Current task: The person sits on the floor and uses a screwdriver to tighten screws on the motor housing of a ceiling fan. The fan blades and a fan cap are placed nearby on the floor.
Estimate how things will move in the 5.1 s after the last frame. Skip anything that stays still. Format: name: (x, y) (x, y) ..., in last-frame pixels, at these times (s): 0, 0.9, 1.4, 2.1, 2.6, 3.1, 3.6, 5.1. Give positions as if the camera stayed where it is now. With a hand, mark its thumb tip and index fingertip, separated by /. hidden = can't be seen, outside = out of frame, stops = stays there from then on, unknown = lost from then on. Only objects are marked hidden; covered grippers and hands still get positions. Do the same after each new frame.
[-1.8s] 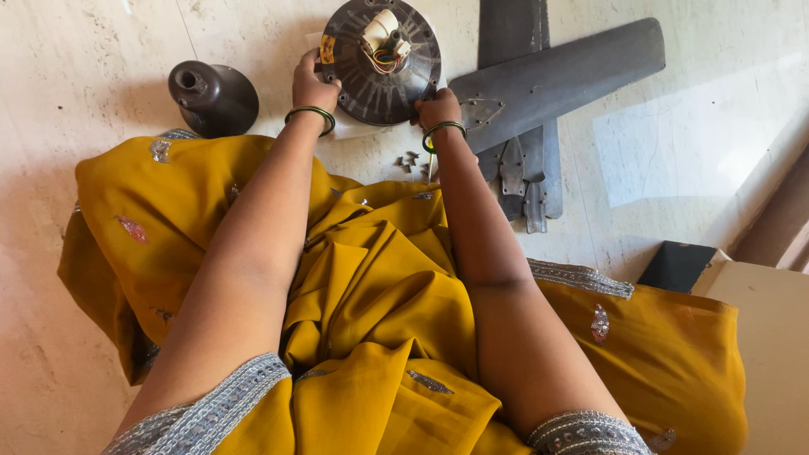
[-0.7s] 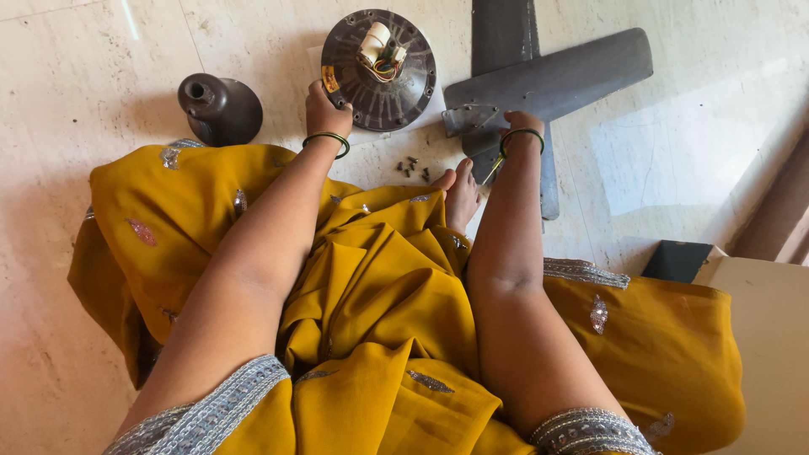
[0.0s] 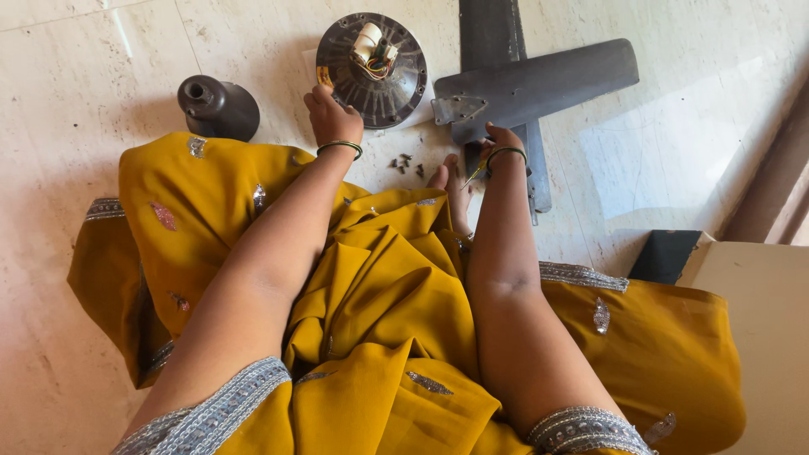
dark grey fan blade: (537, 87) (520, 90) (515, 95) stops
yellow-handled screwdriver: (482, 164) (452, 155) (446, 162) (442, 168) (479, 171) (463, 169) (447, 167) (461, 157)
left hand: (347, 107)/(329, 90) (406, 137)/(406, 102) (396, 145)/(413, 108) (397, 144)/(409, 102) (399, 137)/(412, 101) (391, 137)/(411, 107) (394, 136)/(412, 108) (430, 132)/(426, 122)
right hand: (488, 119)/(489, 131) (456, 108)/(457, 121) (449, 111)/(446, 122) (447, 117)/(444, 128) (449, 137)/(452, 147) (409, 167)/(406, 159) (407, 174)/(405, 165) (437, 126)/(433, 122)

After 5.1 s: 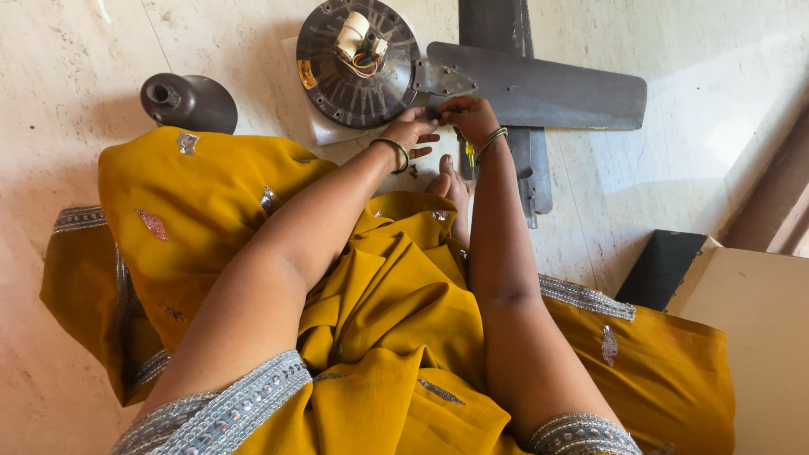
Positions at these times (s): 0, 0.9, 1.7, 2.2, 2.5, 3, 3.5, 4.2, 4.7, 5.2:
dark grey fan blade: (533, 92) (529, 98) (544, 105) (538, 107) (532, 105) (531, 111) (529, 109) (529, 106) (527, 115) (525, 112)
yellow-handled screwdriver: (469, 149) (475, 136) (472, 127) hidden hidden hidden hidden hidden hidden hidden
small metal screw: hidden (437, 103) (436, 85) (430, 81) hidden hidden hidden hidden hidden hidden
left hand: (436, 123)/(432, 111) (437, 132)/(431, 117) (445, 144)/(441, 128) (442, 141)/(436, 128) (431, 122)/(430, 115) (425, 115)/(424, 110) (420, 111)/(420, 106) (416, 114)/(418, 102) (416, 114)/(416, 102) (412, 112)/(410, 92)
right hand: (444, 116)/(440, 111) (443, 104)/(440, 97) (444, 88)/(442, 81) (432, 81)/(440, 76) (424, 70)/(429, 67) (421, 65)/(426, 63) (417, 62)/(420, 60) (414, 63)/(420, 61) (417, 60)/(424, 59) (420, 60)/(426, 57)

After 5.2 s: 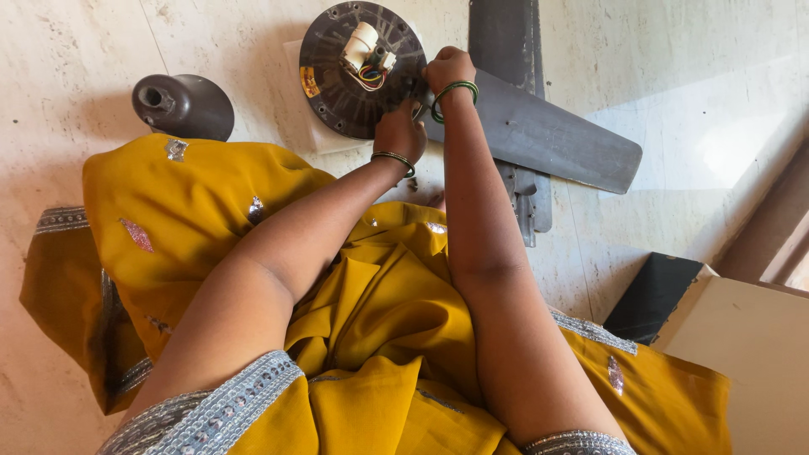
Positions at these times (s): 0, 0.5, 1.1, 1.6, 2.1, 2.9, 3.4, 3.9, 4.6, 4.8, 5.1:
yellow-handled screwdriver: hidden hidden hidden hidden hidden (462, 107) (466, 64) (448, 61) stops
left hand: (420, 124)/(418, 104) (419, 128)/(413, 91) (418, 128)/(411, 89) (413, 132)/(410, 89) (410, 131)/(409, 92) (410, 129)/(405, 88) (412, 136)/(407, 90) stops
right hand: (428, 71)/(435, 69) (427, 83)/(432, 79) (425, 74)/(430, 73) (430, 74)/(425, 73) (424, 78)/(430, 78) (480, 84)/(487, 58) (477, 50)/(495, 38) (455, 48)/(472, 37) (455, 47)/(471, 34) stops

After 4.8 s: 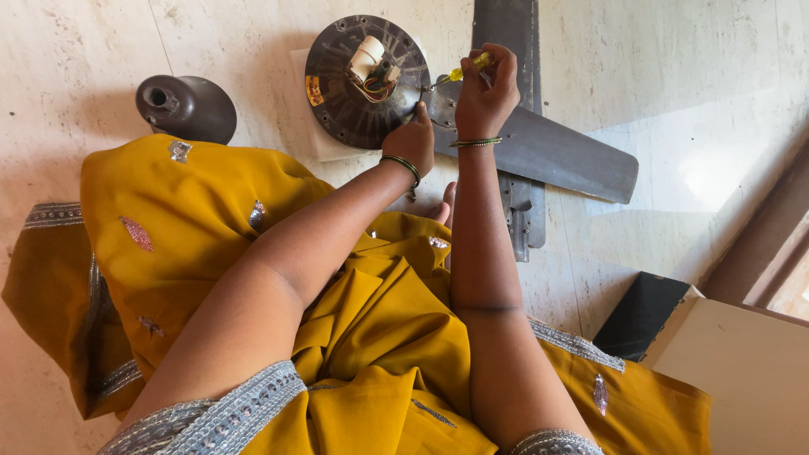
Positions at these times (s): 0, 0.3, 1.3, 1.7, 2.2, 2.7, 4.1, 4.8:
yellow-handled screwdriver: (459, 73) (457, 73) (450, 72) (449, 70) (447, 73) (446, 76) hidden (503, 64)
right hand: (466, 60)/(483, 49) (463, 61)/(480, 49) (451, 56)/(471, 27) (457, 54)/(473, 16) (453, 56)/(465, 30) (461, 69)/(456, 44) (473, 67)/(478, 62) (498, 65)/(498, 53)

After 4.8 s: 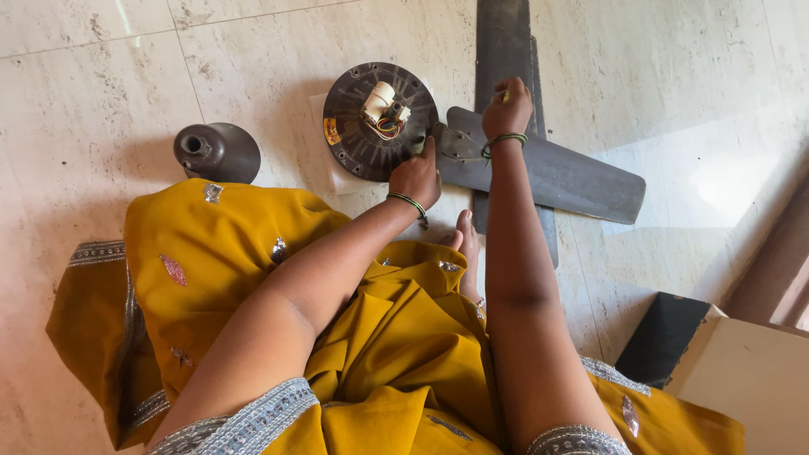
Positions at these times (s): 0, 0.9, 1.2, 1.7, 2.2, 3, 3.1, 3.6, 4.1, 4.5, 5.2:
dark grey fan blade: (541, 171) (550, 166) (546, 163) (546, 166) (549, 160) (547, 147) stops
yellow-handled screwdriver: (504, 96) (475, 173) (473, 170) (478, 178) (486, 162) hidden hidden hidden hidden hidden hidden
left hand: (434, 175)/(426, 138) (458, 169)/(449, 171) (458, 172)/(449, 168) (465, 176)/(455, 173) (466, 174)/(457, 168) (466, 168)/(459, 158) (466, 167)/(463, 156) (466, 168)/(463, 158) (462, 160)/(456, 163) stops
right hand: (500, 97)/(499, 86) (468, 135)/(470, 130) (461, 129)/(463, 124) (460, 123)/(463, 116) (460, 120)/(460, 115) (449, 115)/(450, 110) (447, 115)/(449, 109) (448, 115)/(450, 111) stops

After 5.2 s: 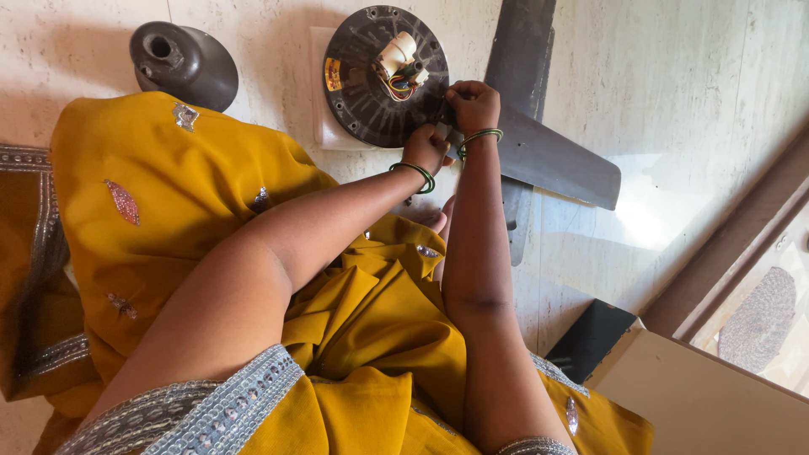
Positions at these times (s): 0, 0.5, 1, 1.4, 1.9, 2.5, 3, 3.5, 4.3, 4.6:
yellow-handled screwdriver: hidden hidden hidden hidden hidden hidden hidden hidden (471, 122) (510, 84)
left hand: (448, 143)/(444, 142) (444, 140)/(438, 147) (437, 136)/(449, 104) (432, 143)/(441, 113) (436, 131)/(440, 109) (439, 142)/(441, 113) (445, 138)/(449, 96) (441, 134)/(446, 95) (449, 138)/(443, 97) (450, 140)/(444, 98)
right hand: (449, 93)/(453, 88) (450, 92)/(455, 88) (451, 92)/(455, 88) (450, 92)/(453, 89) (449, 92)/(455, 86) (449, 93)/(454, 91) (451, 91)/(454, 91) (451, 88)/(455, 90) (486, 94)/(490, 77) (522, 82)/(535, 67)

